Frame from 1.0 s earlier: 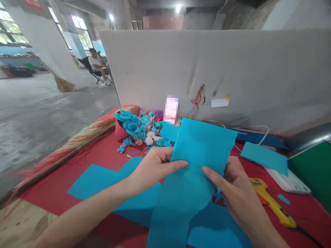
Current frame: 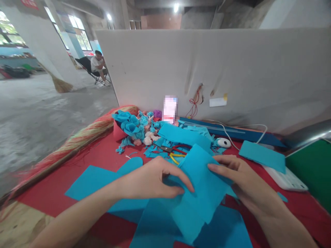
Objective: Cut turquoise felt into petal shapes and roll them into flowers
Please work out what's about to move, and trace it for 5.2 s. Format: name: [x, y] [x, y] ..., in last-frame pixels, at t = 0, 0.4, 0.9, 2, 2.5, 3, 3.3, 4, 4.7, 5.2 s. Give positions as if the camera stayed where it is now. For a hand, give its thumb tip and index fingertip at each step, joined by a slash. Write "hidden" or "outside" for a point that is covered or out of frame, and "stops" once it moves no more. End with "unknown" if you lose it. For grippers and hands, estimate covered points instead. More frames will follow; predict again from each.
long turquoise felt strip: [195, 193] [197, 193] [198, 197] [199, 202] [199, 202] [202, 207] [197, 202] [184, 201] [183, 175] [185, 169]
left hand: [182, 191]/[196, 195] [179, 191]/[191, 194] [178, 193]/[189, 195] [173, 195]/[186, 197] [173, 196]/[183, 195] [175, 204]/[184, 201] [174, 198]/[184, 197] [182, 175]/[187, 183] [184, 164]/[176, 126] [186, 164]/[182, 165]
right hand: [206, 164]/[203, 160] [211, 167]/[213, 160] [217, 166]/[213, 169] [213, 176]/[205, 157] [219, 173]/[207, 149] [212, 176]/[198, 151] [214, 172]/[204, 178] [215, 189]/[217, 211] [198, 166]/[192, 163] [197, 169]/[192, 167]

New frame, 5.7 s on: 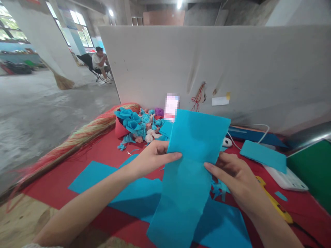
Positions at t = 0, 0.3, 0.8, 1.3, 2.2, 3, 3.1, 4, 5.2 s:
long turquoise felt strip: [190, 165] [192, 169] [198, 199] [183, 191] [187, 179] [192, 177] [191, 184] [185, 199] [204, 196]
left hand: [183, 155]/[186, 160] [180, 155]/[190, 153] [173, 162]/[190, 158] [184, 167]/[193, 169] [192, 175]/[188, 175] [187, 168]/[194, 141] [186, 166]/[191, 158] [182, 175]/[188, 185] [183, 178]/[178, 192]
right hand: [203, 163]/[204, 169] [210, 163]/[206, 164] [216, 163]/[209, 165] [204, 165]/[201, 179] [222, 148]/[215, 153] [212, 158]/[204, 167] [206, 163]/[199, 174] [204, 182]/[201, 198] [210, 159]/[206, 159]

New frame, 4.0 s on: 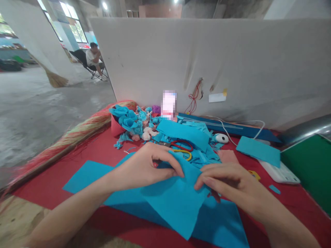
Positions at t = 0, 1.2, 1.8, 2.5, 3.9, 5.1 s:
long turquoise felt strip: [181, 196] [200, 193] [193, 200] [201, 174] [194, 164] [198, 164]
left hand: [179, 173]/[185, 182] [180, 175]/[174, 190] [186, 174]/[185, 183] [206, 191]/[203, 167] [192, 167]/[194, 166] [180, 160]/[193, 158]
right hand: [201, 178]/[197, 195] [206, 156]/[203, 156] [193, 163]/[189, 164] [212, 148]/[211, 149] [202, 159]/[193, 149] [211, 162]/[216, 173]

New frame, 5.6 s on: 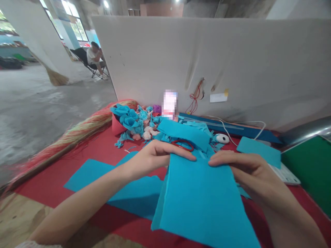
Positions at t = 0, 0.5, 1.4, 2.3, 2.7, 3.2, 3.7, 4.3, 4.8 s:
long turquoise felt strip: [202, 198] [191, 196] [194, 181] [203, 172] [197, 159] [198, 153] [199, 154] [197, 172] [201, 164]
left hand: [182, 159]/[197, 160] [186, 161]/[195, 169] [186, 170]/[194, 169] [205, 184]/[206, 169] [196, 167]/[196, 161] [191, 160]/[190, 160] [187, 157]/[182, 164] [182, 153]/[182, 152] [182, 152]/[180, 151]
right hand: [218, 167]/[211, 168] [211, 167]/[206, 179] [201, 160]/[201, 168] [217, 147]/[225, 165] [217, 148]/[210, 156] [208, 154]/[200, 144] [206, 154]/[198, 146] [205, 170]/[201, 155] [212, 156]/[210, 147]

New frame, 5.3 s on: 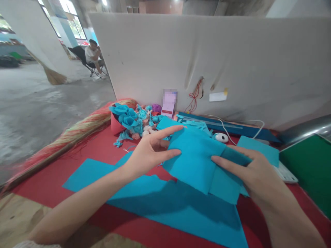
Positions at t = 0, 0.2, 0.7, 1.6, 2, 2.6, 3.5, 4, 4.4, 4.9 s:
long turquoise felt strip: [201, 164] [201, 164] [192, 188] [190, 191] [197, 178] [196, 173] [200, 166] [193, 165] [187, 171] [185, 190]
left hand: [182, 152]/[183, 127] [182, 152]/[183, 133] [183, 172]/[196, 166] [188, 169]/[173, 176] [174, 158]/[172, 162] [193, 168]/[189, 169] [188, 158]/[192, 165] [187, 165]/[188, 135] [181, 148]/[183, 140] [185, 171]/[183, 179]

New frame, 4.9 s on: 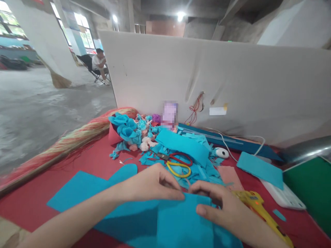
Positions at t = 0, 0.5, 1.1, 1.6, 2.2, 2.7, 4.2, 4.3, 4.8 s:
long turquoise felt strip: [185, 222] [181, 231] [194, 222] [214, 208] [191, 182] [195, 180] [186, 221] [192, 215] [193, 220]
left hand: [185, 198]/[182, 206] [186, 214]/[182, 219] [185, 196]/[185, 193] [171, 164]/[180, 162] [188, 184]/[187, 186] [186, 188]/[188, 186] [180, 193]/[188, 192] [181, 186]/[189, 186] [188, 197]/[195, 197]
right hand: [190, 206]/[184, 196] [197, 209]/[203, 222] [192, 187]/[199, 205] [218, 173]/[218, 182] [206, 184]/[201, 171] [208, 187]/[204, 186] [216, 185]/[220, 214] [218, 173]/[216, 186] [193, 178]/[190, 185]

